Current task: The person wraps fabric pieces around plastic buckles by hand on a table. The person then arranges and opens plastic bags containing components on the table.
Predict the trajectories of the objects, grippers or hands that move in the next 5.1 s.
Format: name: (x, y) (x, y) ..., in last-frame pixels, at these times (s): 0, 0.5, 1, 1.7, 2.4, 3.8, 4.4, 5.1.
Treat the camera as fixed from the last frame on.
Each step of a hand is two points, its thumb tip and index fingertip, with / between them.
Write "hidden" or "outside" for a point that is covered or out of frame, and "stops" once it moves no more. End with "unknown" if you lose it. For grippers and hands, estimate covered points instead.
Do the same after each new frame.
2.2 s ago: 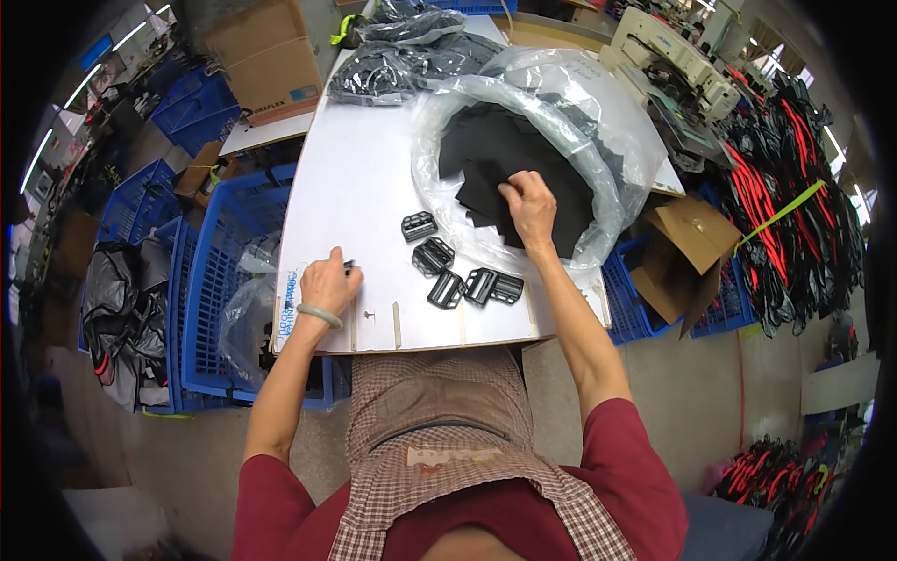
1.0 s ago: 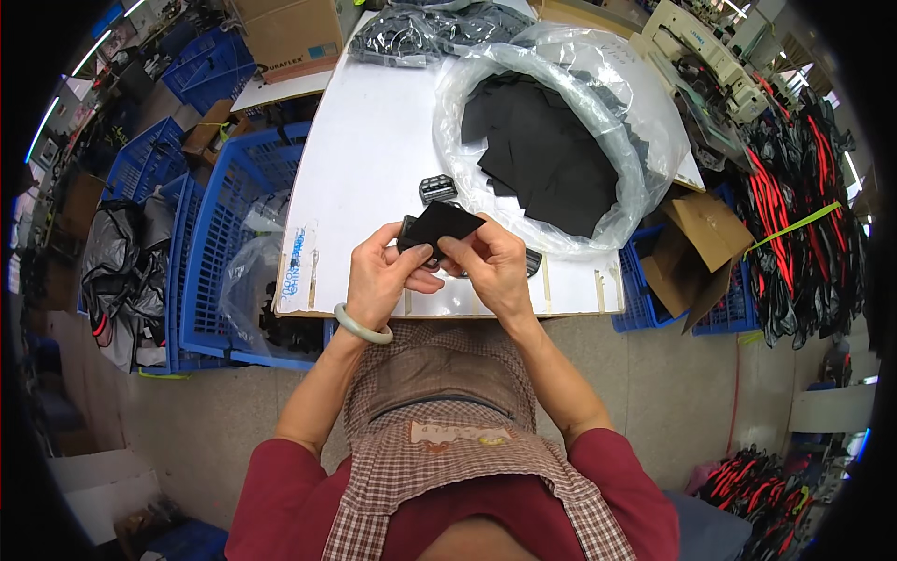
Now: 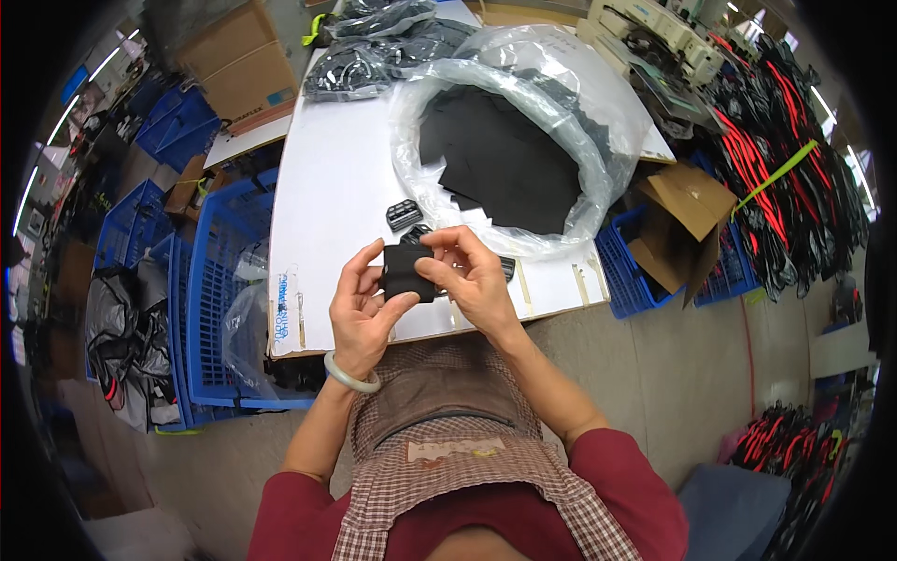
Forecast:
black plastic buckle: (406, 269) (250, 322) hidden hidden hidden hidden hidden hidden
black plastic buckle: (435, 279) (435, 279) (439, 274) (409, 286) (405, 273) (415, 282) (352, 326) hidden
black fabric piece: (408, 272) (246, 310) hidden hidden hidden hidden hidden hidden
black fabric piece: hidden hidden (523, 220) (421, 258) (423, 254) (416, 268) (354, 306) hidden
left hand: (415, 297)/(381, 244) (246, 324)/(237, 312) (449, 297)/(425, 272) (414, 296)/(410, 273) (404, 285)/(398, 266) (427, 299)/(398, 247) (346, 318)/(342, 308) (433, 258)/(413, 221)
right hand: (430, 253)/(438, 246) (534, 212)/(540, 194) (534, 216)/(544, 214) (432, 264)/(434, 253) (438, 261)/(444, 258) (434, 267)/(438, 243) (415, 269)/(420, 268) (536, 196)/(557, 208)

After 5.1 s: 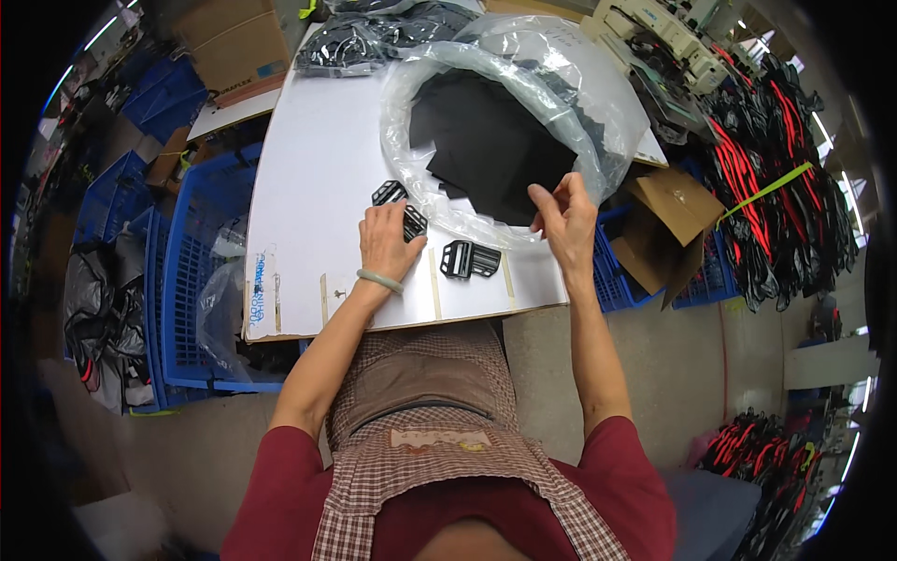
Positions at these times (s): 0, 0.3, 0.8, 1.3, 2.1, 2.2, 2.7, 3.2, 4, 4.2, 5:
black plastic buckle: (399, 224) (397, 234) (394, 284) (402, 279) (396, 254) (391, 247) (399, 246) (394, 275) hidden hidden hidden
black plastic buckle: (415, 220) (415, 220) (415, 220) (415, 220) (415, 220) (415, 220) (415, 220) (415, 220) (408, 226) (427, 229) (401, 238)
black fabric piece: (540, 180) (428, 228) (417, 257) (402, 229) (412, 242) (402, 253) (404, 254) (394, 279) hidden hidden hidden
left hand: (421, 241)/(404, 202) (378, 221)/(404, 222) (397, 266)/(398, 257) (418, 293)/(415, 262) (389, 268)/(387, 255) (386, 267)/(385, 253) (403, 281)/(388, 238) (387, 300)/(371, 246) (424, 248)/(409, 222) (427, 256)/(423, 245) (389, 246)/(392, 234)
right hand: (535, 188)/(556, 203) (435, 233)/(450, 240) (422, 264)/(440, 267) (409, 245)/(413, 234) (426, 243)/(433, 251) (420, 251)/(433, 276) (422, 244)/(428, 270) (411, 249)/(416, 268) (473, 184)/(492, 159) (510, 176)/(524, 171) (423, 218)/(426, 213)

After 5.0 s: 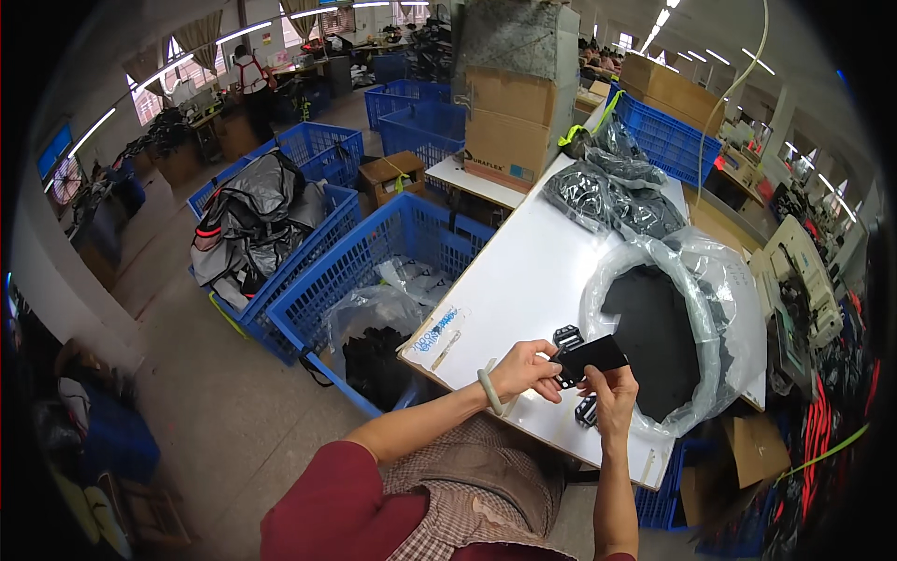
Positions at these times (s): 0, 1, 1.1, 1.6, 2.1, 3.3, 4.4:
black plastic buckle: (563, 370) (580, 372) (580, 374) (568, 381) (475, 350) hidden hidden
black plastic buckle: (568, 338) (568, 338) (568, 338) (568, 338) (568, 338) (564, 352) (574, 358)
black fabric piece: (591, 359) (577, 383) (578, 384) (560, 387) (473, 339) hidden hidden
black fabric piece: hidden hidden hidden hidden hidden (603, 323) (569, 371)
left hand: (559, 370)/(563, 363) (552, 379)/(563, 364) (550, 382)/(561, 368) (558, 400)/(564, 348) (466, 359)/(468, 340) (564, 362)/(564, 344) (551, 366)/(560, 352)
right hand: (596, 366)/(599, 364) (602, 385)/(599, 403) (602, 382)/(597, 399) (605, 374)/(594, 384) (625, 354)/(624, 354) (608, 336)/(609, 346) (586, 375)/(588, 397)

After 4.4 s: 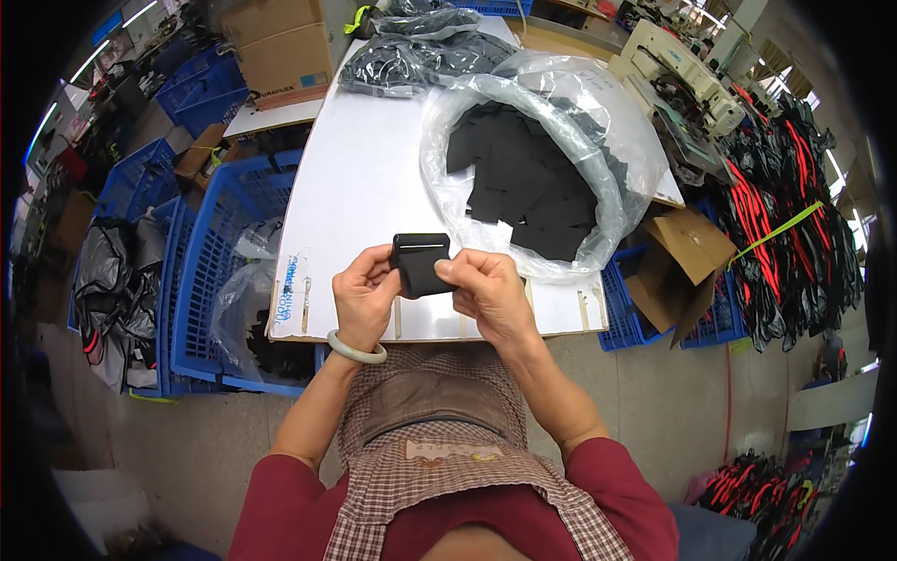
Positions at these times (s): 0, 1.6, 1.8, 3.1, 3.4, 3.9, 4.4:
black plastic buckle: (419, 250) (396, 319) (250, 308) hidden hidden hidden hidden
black plastic buckle: (484, 282) (484, 282) (484, 282) (438, 284) (433, 278) (439, 267) (432, 276)
black fabric piece: (423, 266) (399, 302) (251, 292) hidden hidden hidden hidden
left hand: (403, 269)/(404, 249) (375, 316)/(373, 297) (248, 313)/(235, 305) (435, 290)/(432, 280) (433, 287)/(429, 276) (436, 275)/(432, 256) (433, 283)/(430, 257)
right hand: (443, 262)/(459, 287) (448, 250)/(450, 264) (530, 191)/(550, 195) (529, 212)/(565, 202) (543, 214)/(565, 209) (508, 215)/(528, 225) (479, 250)/(496, 251)

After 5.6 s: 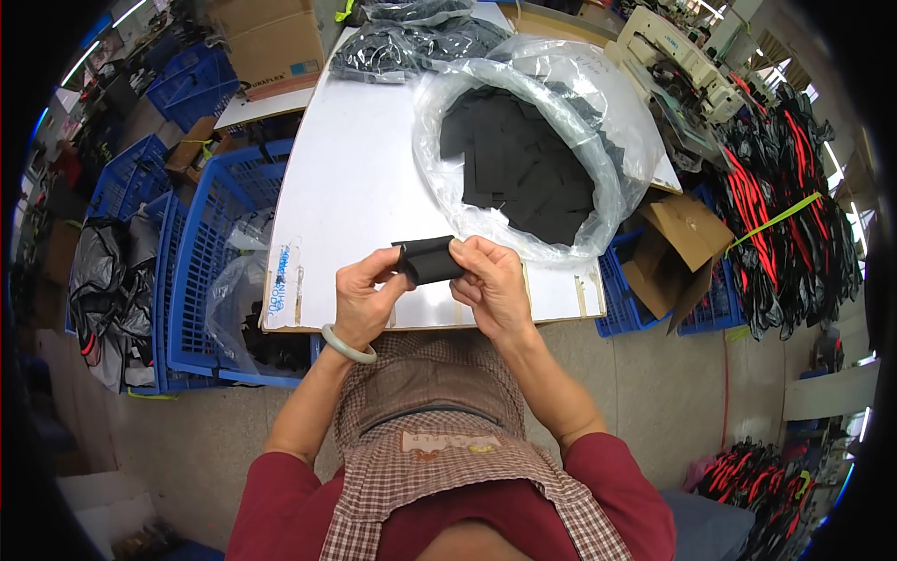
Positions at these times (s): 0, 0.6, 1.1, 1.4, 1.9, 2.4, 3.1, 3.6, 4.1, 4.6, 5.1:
black plastic buckle: (421, 255) (410, 301) hidden hidden hidden hidden hidden hidden hidden hidden hidden
black plastic buckle: (506, 269) (506, 269) (500, 265) (477, 269) (421, 251) (420, 275) (387, 265) (397, 266) (320, 333) hidden hidden
black fabric piece: (430, 259) (414, 285) hidden hidden hidden hidden hidden hidden hidden hidden hidden
black fabric piece: hidden hidden hidden hidden (540, 196) (446, 239) (405, 268) (402, 271) (321, 315) hidden hidden
left hand: (408, 275)/(411, 252) (412, 310)/(403, 269) (300, 291)/(281, 268) (480, 278)/(475, 265) (422, 262)/(417, 258) (415, 276)/(417, 260) (386, 290)/(382, 266) (410, 301)/(382, 248) (314, 341)/(305, 319) (378, 271)/(360, 230) (458, 250)/(434, 194)
right hand: (454, 249)/(464, 273) (435, 265)/(439, 265) (502, 280)/(512, 254) (489, 276)/(490, 258) (538, 180)/(548, 196) (455, 252)/(453, 248) (423, 252)/(439, 274) (425, 253)/(427, 251) (383, 284)/(392, 286) (538, 177)/(556, 147) (592, 71)/(633, 54)

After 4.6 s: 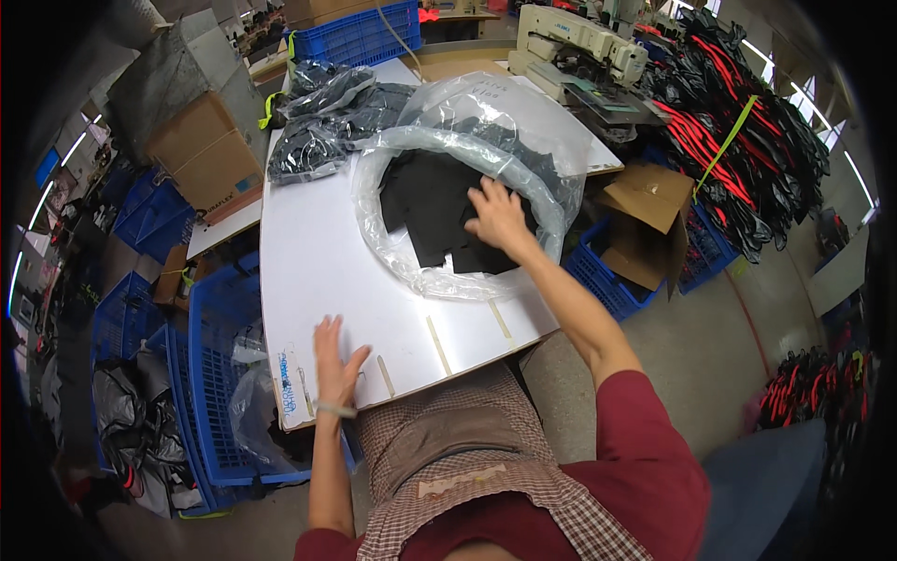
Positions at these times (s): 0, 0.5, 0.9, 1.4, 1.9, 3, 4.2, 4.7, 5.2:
clear plastic bag of black fabric pieces: (469, 187) (464, 178) (467, 156) (424, 181) (384, 202) stops
black fabric-wrapped buckle: hidden hidden hidden (248, 517) (248, 517) (248, 517) (248, 517) (255, 518) (262, 539)
left hand: (366, 353)/(337, 323) (430, 310)/(390, 269) (445, 288)/(413, 257) (450, 281)/(411, 254) (432, 289)/(413, 270) outside outside (262, 521)/(265, 527) (269, 548)/(272, 545)
right hand: (477, 217)/(482, 182) (486, 97)/(514, 62) (467, 12)/(483, 17) (377, 64)/(387, 61) (263, 340)/(248, 325) (307, 347)/(301, 332) (271, 500)/(271, 493) (279, 548)/(275, 538) outside

